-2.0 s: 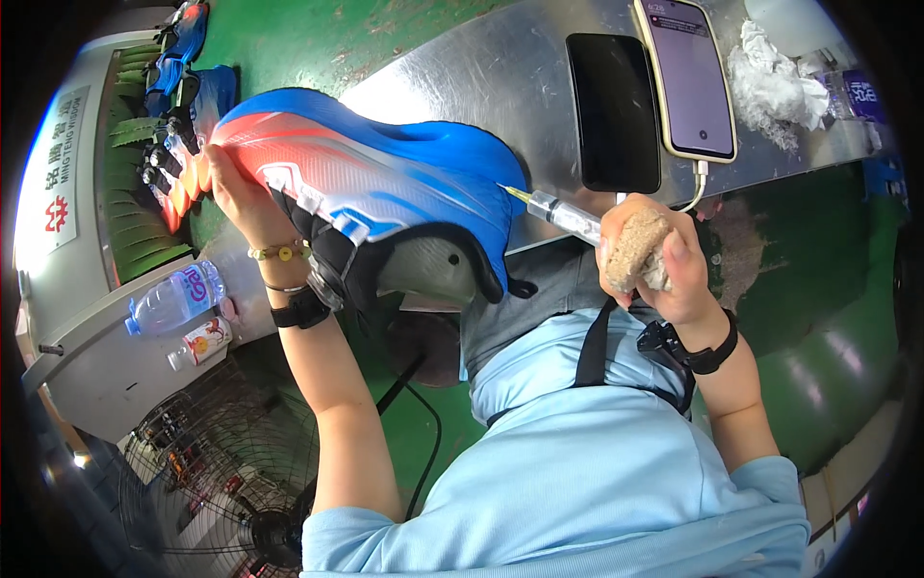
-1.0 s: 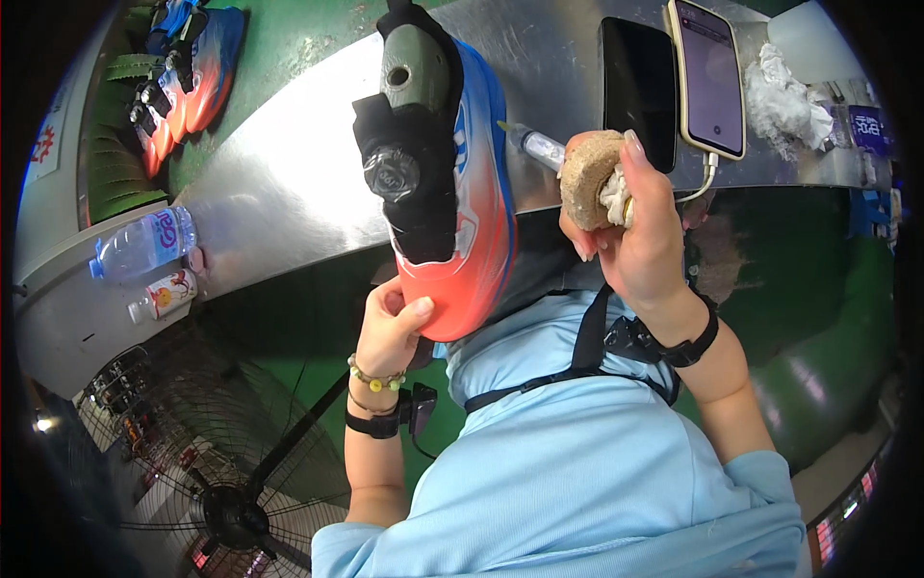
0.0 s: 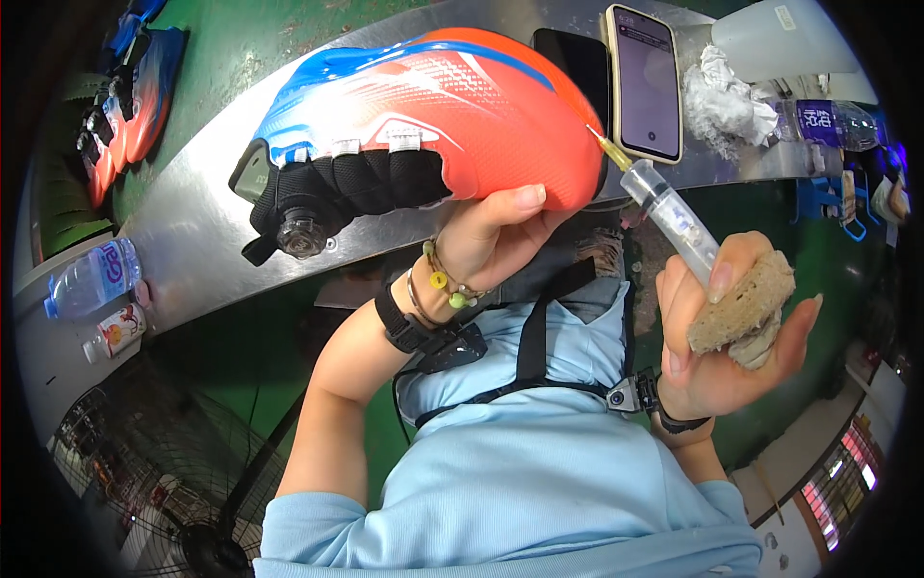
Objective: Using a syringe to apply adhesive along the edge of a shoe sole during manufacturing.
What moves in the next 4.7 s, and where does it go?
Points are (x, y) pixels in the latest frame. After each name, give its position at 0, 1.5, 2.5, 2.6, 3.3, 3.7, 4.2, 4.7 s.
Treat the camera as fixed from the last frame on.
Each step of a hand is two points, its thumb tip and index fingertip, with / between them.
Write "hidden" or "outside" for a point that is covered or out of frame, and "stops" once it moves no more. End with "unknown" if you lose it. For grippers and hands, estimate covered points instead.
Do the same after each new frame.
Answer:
coral and blue running shoe: (426, 133) (390, 90) (171, 44) stops
glue syringe with padded plunger: (681, 231) (777, 214) (821, 233) (817, 230) (755, 182) (760, 199) (756, 215) (773, 201)
left hand: (530, 186)/(555, 129) (464, 112)/(516, 105) (182, 64)/(195, 57) (168, 84)/(178, 79) unknown
right hand: (818, 299)/(715, 276) (703, 440)/(721, 260) (738, 277)/(799, 234) (740, 274)/(794, 233) (746, 173)/(738, 164) (753, 192)/(746, 180) (747, 209)/(744, 196) (769, 196)/(762, 183)

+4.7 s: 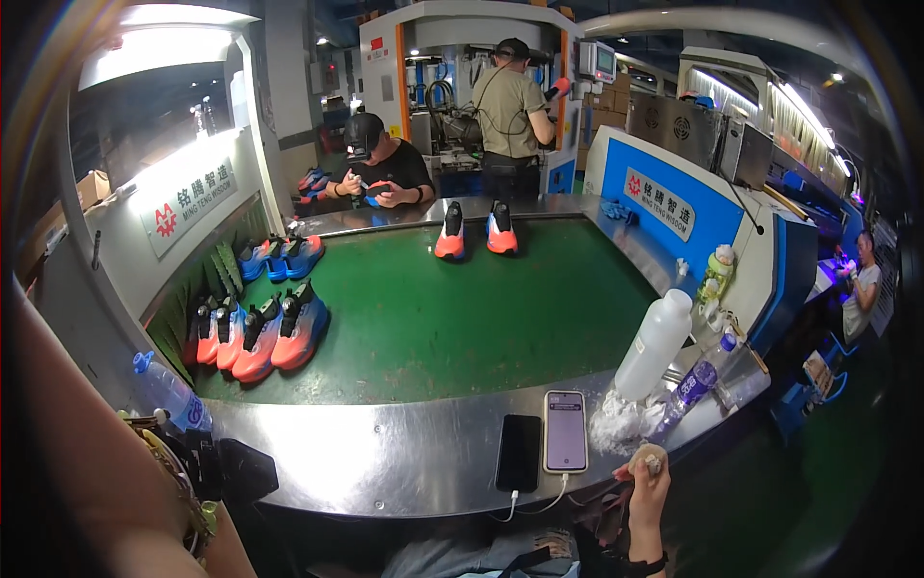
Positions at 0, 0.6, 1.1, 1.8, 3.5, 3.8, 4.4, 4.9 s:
glue syringe with padded plunger: (650, 460) (649, 459) (652, 472) (641, 461) (679, 467) (677, 459) (672, 440) (651, 449)
right hand: (642, 458)/(641, 454) (640, 461)/(640, 455) (640, 477)/(645, 467) (624, 467)/(633, 455) (666, 468)/(670, 462) (666, 458)/(668, 453) (663, 442)/(665, 434) (640, 447)/(642, 442)

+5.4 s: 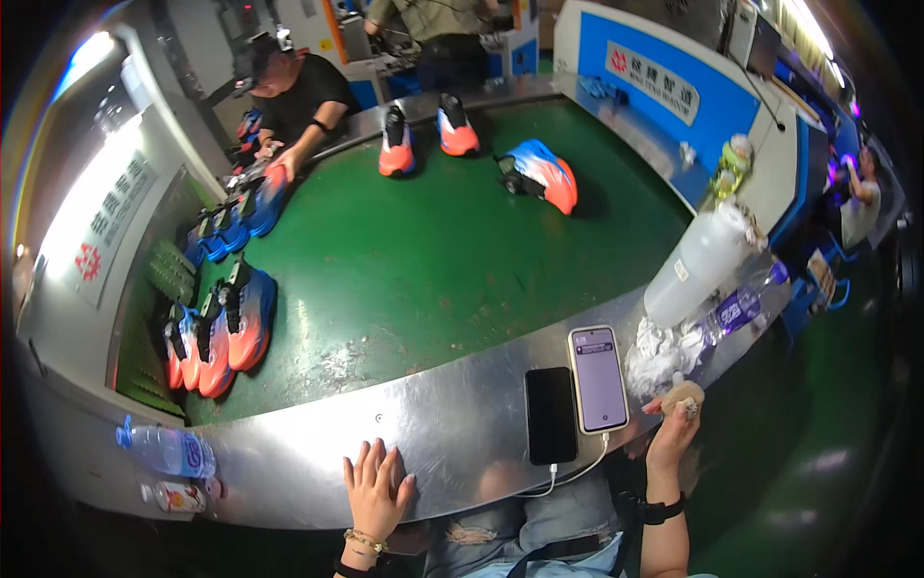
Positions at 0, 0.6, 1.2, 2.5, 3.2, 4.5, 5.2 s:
coral and blue running shoe: (540, 175) (540, 175) (523, 186) (460, 470) (428, 444) (393, 446) (409, 461)
glue syringe with padded plunger: (681, 396) (691, 390) (694, 394) (573, 484) (535, 461) (520, 464) (490, 446)
left hand: (410, 479)/(393, 452) (538, 241)/(563, 226) (522, 214)/(536, 195) (501, 496)/(475, 429) (426, 476)/(390, 399) (293, 386)/(303, 370) (342, 512)/(357, 513)
right hand: (681, 402)/(676, 388) (694, 429)/(687, 404) (704, 427)/(692, 401) (701, 496)/(609, 507) (640, 460)/(561, 477) (568, 463)/(531, 481) (521, 436)/(492, 452)

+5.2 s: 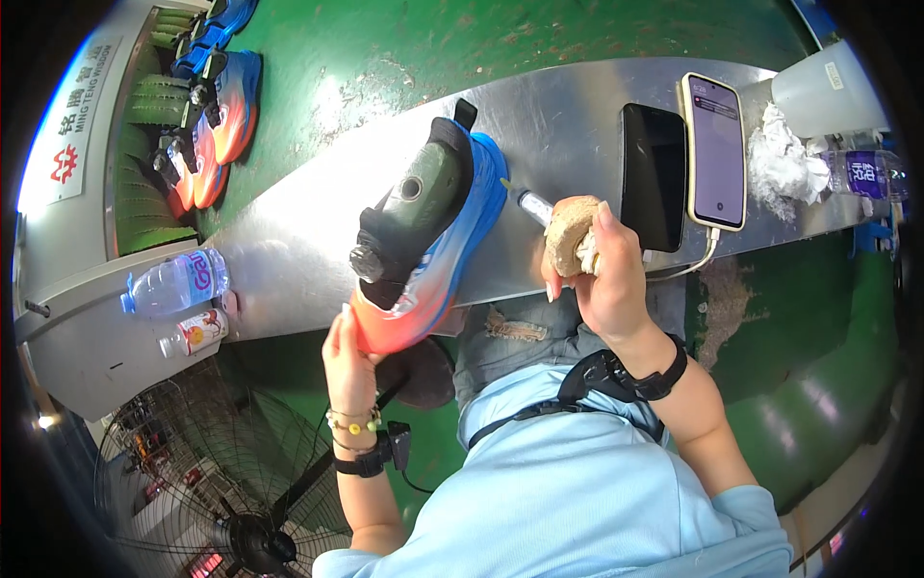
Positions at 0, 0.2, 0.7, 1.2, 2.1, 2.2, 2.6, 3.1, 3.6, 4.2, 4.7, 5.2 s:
coral and blue running shoe: (430, 231) (444, 247) (473, 253) (499, 216) (494, 153) (490, 139) (487, 137) (484, 153) (478, 190) (263, 68) (259, 85) (259, 85)
glue syringe with padded plunger: (549, 217) (545, 227) (579, 271) (700, 295) (703, 261) (697, 257) (682, 274) (767, 281) (711, 292) (804, 230) (772, 245) (721, 262)
left hand: (344, 312)/(365, 309) (398, 344)/(415, 324) (492, 368)/(507, 327) (574, 292)/(594, 232) (603, 165)/(615, 143) (585, 152)/(604, 142) (578, 148)/(597, 145) (550, 164)/(582, 156) (545, 254)/(583, 218) (236, 111)/(260, 104) (493, 151)/(518, 139) (682, 176)/(709, 190)
right hand: (602, 208)/(551, 228) (600, 213)/(543, 235) (641, 258)/(588, 280) (820, 323)/(726, 325) (769, 375)/(697, 300) (755, 381)/(691, 298) (716, 406)/(679, 320) (684, 487)/(745, 330) (575, 391)/(653, 315) (783, 247)/(803, 207) (836, 333)/(796, 279) (784, 378)/(734, 310)

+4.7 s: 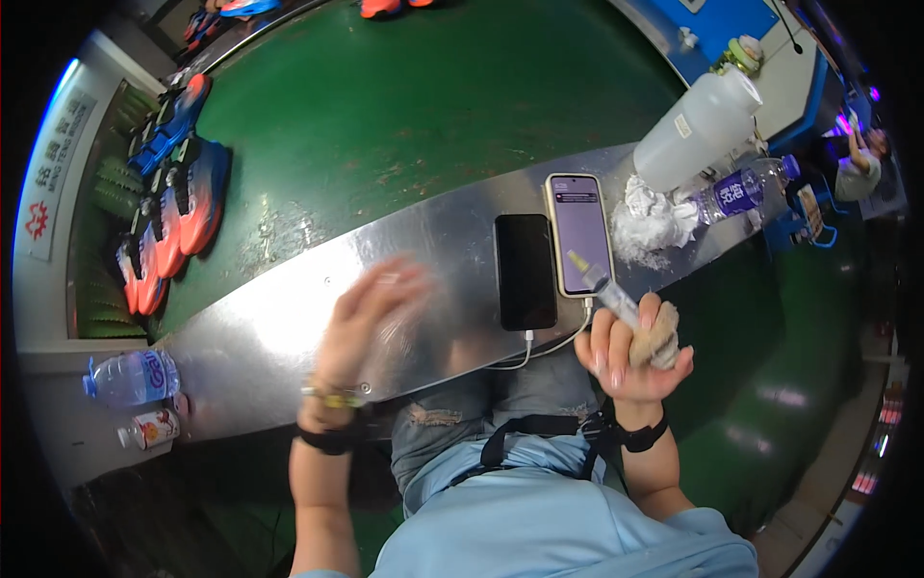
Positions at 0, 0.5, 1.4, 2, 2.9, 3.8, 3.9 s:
glue syringe with padded plunger: (621, 306) (559, 337) (784, 86) (773, 79) (762, 67) (802, 65) (810, 65)
large white plastic bottle: (696, 130) (696, 130) (696, 130) (696, 130) (697, 132) (714, 113) (717, 114)
left hand: (386, 278)/(407, 262) (509, 285)/(543, 285) (322, 346)/(323, 349) (327, 346)/(325, 350) (335, 344)/(330, 345) (349, 342)/(339, 339) (353, 344)/(340, 341)
right hand: (700, 355)/(646, 327) (633, 408)/(578, 369) (817, 80)/(786, 77) (803, 54)/(776, 57) (741, 76)/(743, 72) (748, 82)/(756, 64) (755, 82)/(759, 61)

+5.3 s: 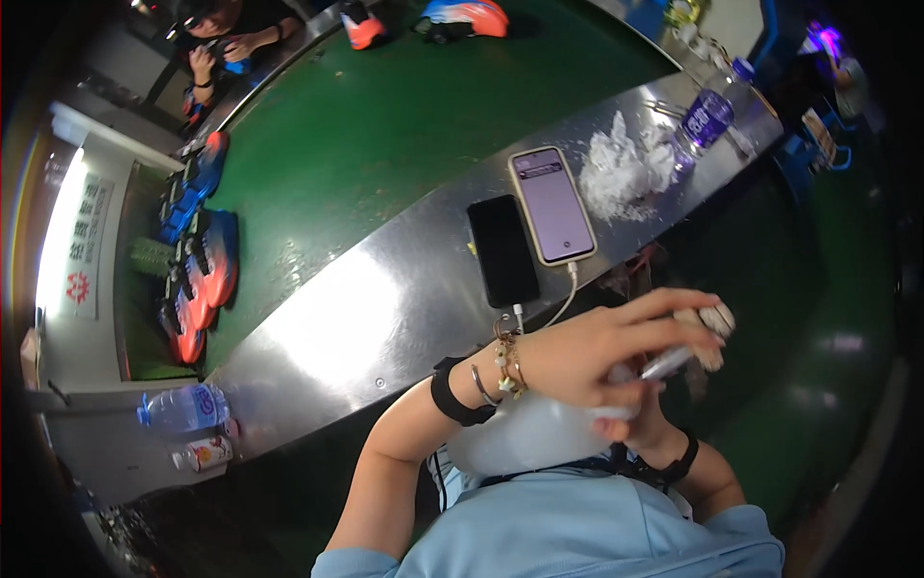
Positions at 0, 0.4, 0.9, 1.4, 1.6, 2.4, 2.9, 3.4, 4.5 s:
glue syringe with padded plunger: (676, 355) (670, 319) (652, 319) (656, 340) (656, 328) (657, 346) (654, 340) (651, 347) (627, 351)
large white plastic bottle: (534, 431) (569, 408) (580, 403) (582, 416) (584, 417) (586, 425) (583, 421) (570, 422) (563, 426)
left hand: (650, 389)/(714, 342) (661, 340)/(685, 313) (649, 333)/(662, 313) (650, 346)/(658, 325) (652, 343)/(660, 315) (651, 354)/(660, 329) (654, 354)/(657, 327) (653, 372)/(658, 336) (639, 363)/(628, 346)
right hand: (597, 427)/(608, 346) (645, 351)/(632, 335) (649, 331)/(623, 334) (675, 335)/(643, 342) (662, 320)/(641, 327) (659, 326)/(660, 311) (658, 324)/(660, 313) (652, 328)/(652, 320) (625, 344)/(623, 344)

